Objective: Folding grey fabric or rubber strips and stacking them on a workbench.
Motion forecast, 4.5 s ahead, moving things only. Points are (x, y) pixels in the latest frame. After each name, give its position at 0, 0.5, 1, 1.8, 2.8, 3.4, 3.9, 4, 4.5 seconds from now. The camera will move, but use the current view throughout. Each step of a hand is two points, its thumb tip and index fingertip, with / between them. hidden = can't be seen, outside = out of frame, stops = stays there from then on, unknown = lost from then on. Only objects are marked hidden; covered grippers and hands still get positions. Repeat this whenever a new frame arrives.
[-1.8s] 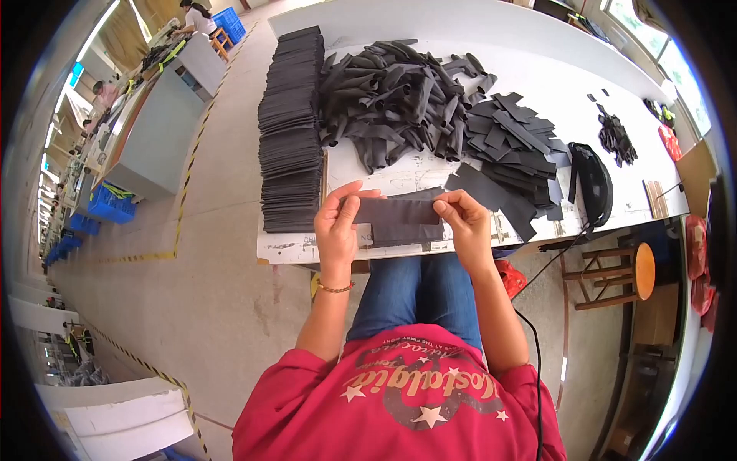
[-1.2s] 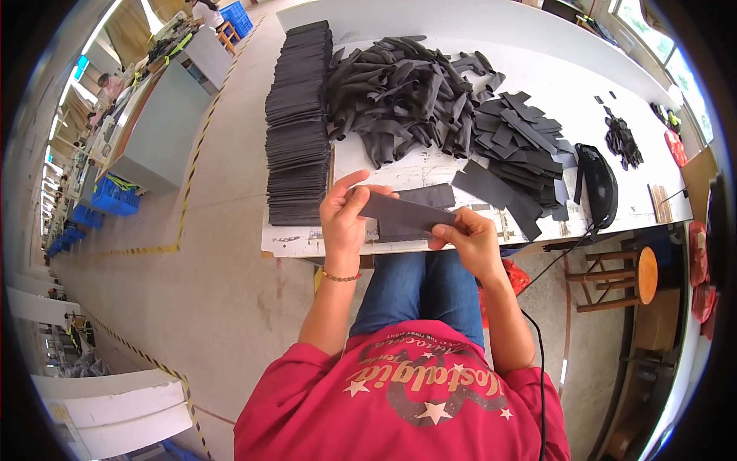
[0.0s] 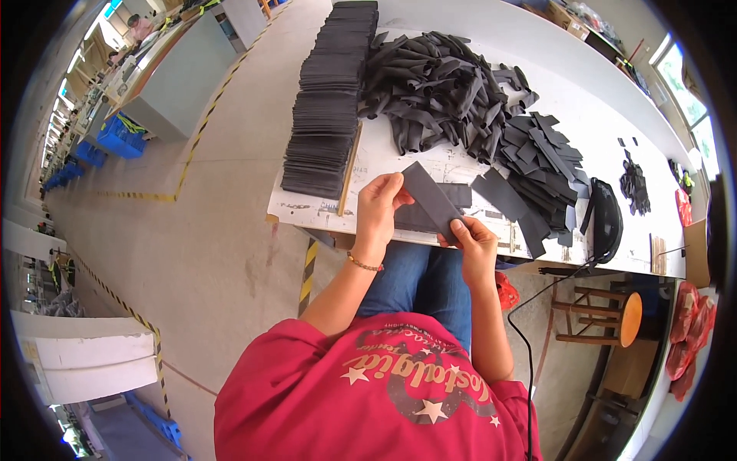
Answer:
grey fabric sleeve: hidden hidden hidden hidden (376, 105) (398, 131) (406, 154) (402, 158) (417, 163)
flat black insert strip: hidden hidden hidden hidden (500, 194) (514, 190) (463, 209) (462, 205) (471, 199)
left hand: (400, 174)/(408, 179) (427, 201)/(430, 206) (431, 211)/(433, 215) (410, 194)/(407, 194) (382, 108)/(377, 109) (402, 139)/(401, 142) (410, 153)/(413, 156) (412, 153)/(417, 157) (423, 158)/(430, 164)
right hand: (456, 221)/(450, 220) (458, 216)/(452, 212) (478, 209)/(460, 208) (469, 199)/(470, 195) (484, 210)/(492, 197) (516, 193)/(525, 182) (454, 221)/(469, 195) (455, 219)/(467, 194) (461, 205)/(468, 190)

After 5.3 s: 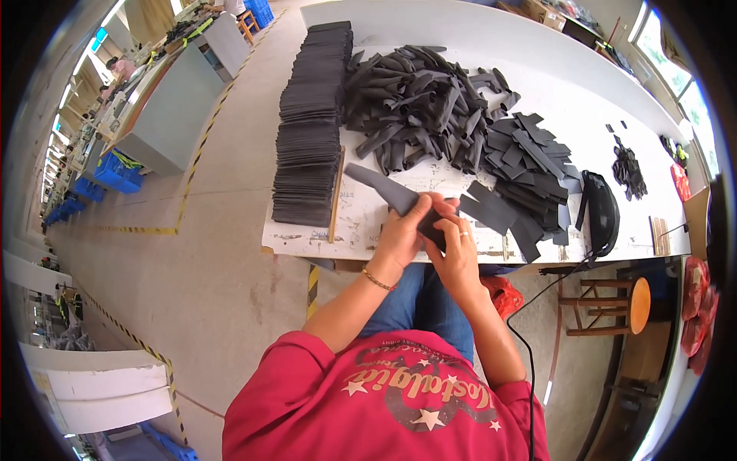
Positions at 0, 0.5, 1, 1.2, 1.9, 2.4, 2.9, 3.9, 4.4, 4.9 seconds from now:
grey fabric sleeve: (389, 190) (386, 196) (385, 193) (391, 191) (390, 198) (389, 199) (387, 200) (385, 202) (404, 199) (429, 217)
left hand: (422, 196)/(437, 194) (413, 193)/(432, 194) (400, 177)/(415, 174) (394, 175)/(412, 169) (400, 190)/(417, 185) (398, 190)/(416, 184) (380, 181)/(399, 173) (350, 175)/(370, 163) (362, 174)/(376, 167) (416, 203)/(419, 205)
right hand: (429, 238)/(439, 221) (430, 243)/(441, 228) (439, 239)/(445, 226) (438, 232)/(441, 225) (431, 231)/(433, 223) (430, 228)/(431, 222) (426, 231)/(427, 225) (417, 220)/(421, 219) (437, 218)/(442, 215) (449, 211)/(451, 196)

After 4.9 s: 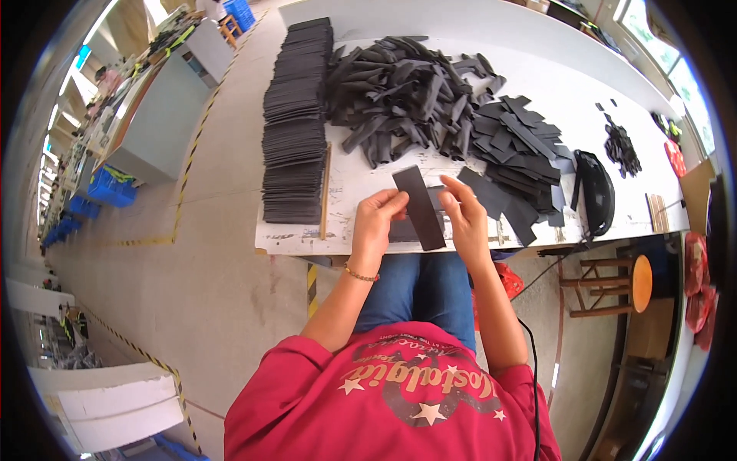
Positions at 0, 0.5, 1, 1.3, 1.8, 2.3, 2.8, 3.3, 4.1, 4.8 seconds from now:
grey fabric sleeve: (419, 207) (427, 240) (427, 231) (434, 232) (434, 220) (409, 228) stops
grey fabric sleeve: hidden hidden hidden hidden hidden hidden (355, 131) (376, 143) (386, 176) (389, 189)
flat black insert strip: hidden hidden hidden hidden hidden (481, 184) (481, 184) (492, 191) (444, 227) (453, 220)
left hand: (404, 194)/(408, 196) (415, 208)/(416, 208) (418, 213)/(418, 218) (422, 218)/(424, 222) (421, 228)/(425, 228) (390, 226)/(385, 215) (347, 129)/(348, 126) (375, 149)/(371, 149) (392, 175)/(395, 173) (406, 191)/(400, 178)
right hand: (439, 200)/(440, 185) (435, 209)/(428, 209) (438, 204)/(434, 206) (446, 204)/(438, 210) (453, 201)/(447, 204) (437, 230)/(444, 224) (463, 202)/(468, 191) (492, 191)/(490, 184) (427, 233)/(432, 212) (430, 222)/(434, 203)

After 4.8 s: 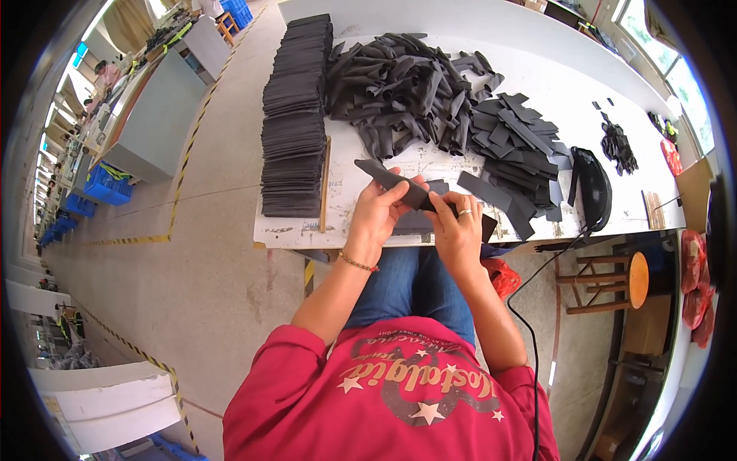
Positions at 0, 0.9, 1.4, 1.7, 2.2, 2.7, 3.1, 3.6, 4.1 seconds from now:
grey fabric sleeve: (389, 181) (358, 183) (352, 172) (358, 173) (356, 167) (390, 169) (407, 200) (384, 206) (411, 218)
flat black insert strip: (454, 212) (411, 214) (414, 216) (418, 211) (421, 209) (454, 191) (414, 196) (515, 161) (463, 171)
left hand: (406, 183)/(400, 170) (387, 175)/(398, 179) (386, 163)/(396, 171) (389, 168)/(393, 160) (388, 163)/(388, 150) (413, 191)/(410, 164) (403, 200)/(410, 184) (386, 197)/(401, 201) (406, 210)/(418, 213)
right hand: (431, 214)/(434, 194) (415, 229)/(419, 217) (432, 247)/(436, 240) (437, 242)/(440, 230) (442, 234)/(443, 207) (431, 216)/(446, 197) (413, 209)/(422, 199) (471, 176)/(469, 190) (435, 197)/(433, 194)

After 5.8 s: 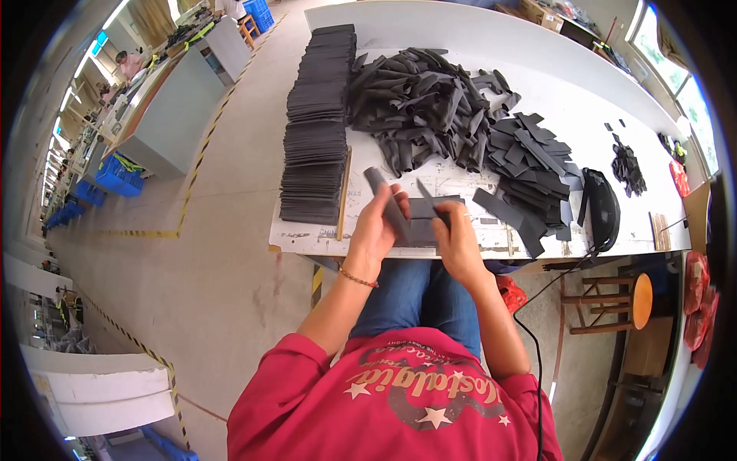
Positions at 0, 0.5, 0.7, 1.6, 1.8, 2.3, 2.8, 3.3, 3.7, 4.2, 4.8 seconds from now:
grey fabric sleeve: (388, 204) (391, 202) (396, 200) (380, 193) (384, 196) (393, 207) (392, 206) (391, 206) (391, 203) (401, 209) (411, 205)
flat black insert strip: (435, 205) (456, 227) (453, 233) (428, 224) (431, 233) (432, 236) hidden hidden hidden hidden hidden
left hand: (392, 192)/(397, 193) (395, 195)/(395, 187) (399, 192)/(402, 185) (415, 193)/(425, 185) (411, 195)/(430, 198) (417, 204)/(436, 206) (398, 192)/(415, 185) (399, 193)/(415, 186) (398, 190)/(415, 181) (394, 191)/(413, 177) (372, 189)/(379, 189)
right hand: (432, 227)/(441, 206) (450, 243)/(465, 221) (451, 244)/(462, 225) (425, 235)/(439, 209) (430, 249)/(440, 233) (431, 247)/(439, 232) (437, 236)/(441, 230) unknown

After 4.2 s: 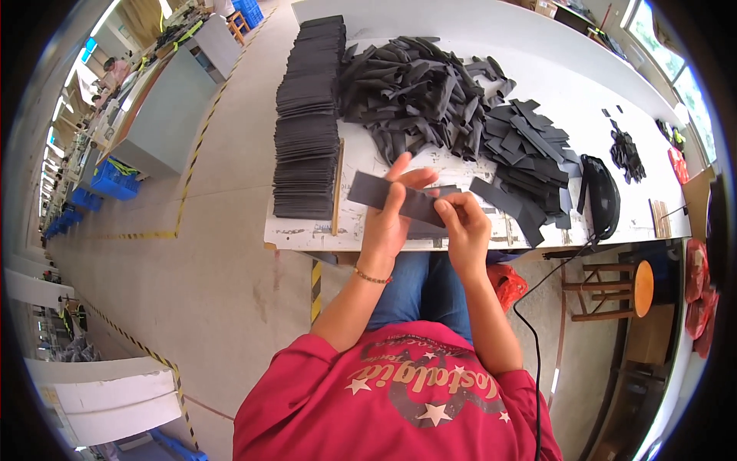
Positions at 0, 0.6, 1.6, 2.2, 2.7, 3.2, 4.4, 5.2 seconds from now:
grey fabric sleeve: (398, 201) (409, 195) (422, 206) (424, 225) stops
grey fabric sleeve: hidden hidden hidden hidden (381, 148) (385, 178) (404, 187) (405, 187)
flat black insert strip: (495, 197) (495, 197) (495, 197) (495, 197) (491, 197) (503, 190) (469, 217) (469, 215)
left hand: (390, 182)/(409, 166) (368, 181)/(375, 180) (390, 194)/(392, 196) (378, 164)/(377, 166) (378, 147)/(375, 148) (378, 174)/(376, 173) (406, 180)/(412, 177) (408, 181)/(416, 176)
right hand: (438, 204)/(441, 207) (445, 217)/(444, 211) (450, 216)/(448, 211) (486, 207)/(489, 205) (484, 205)/(486, 198) (497, 184)/(498, 170) (448, 222)/(452, 202) (452, 219)/(455, 201)

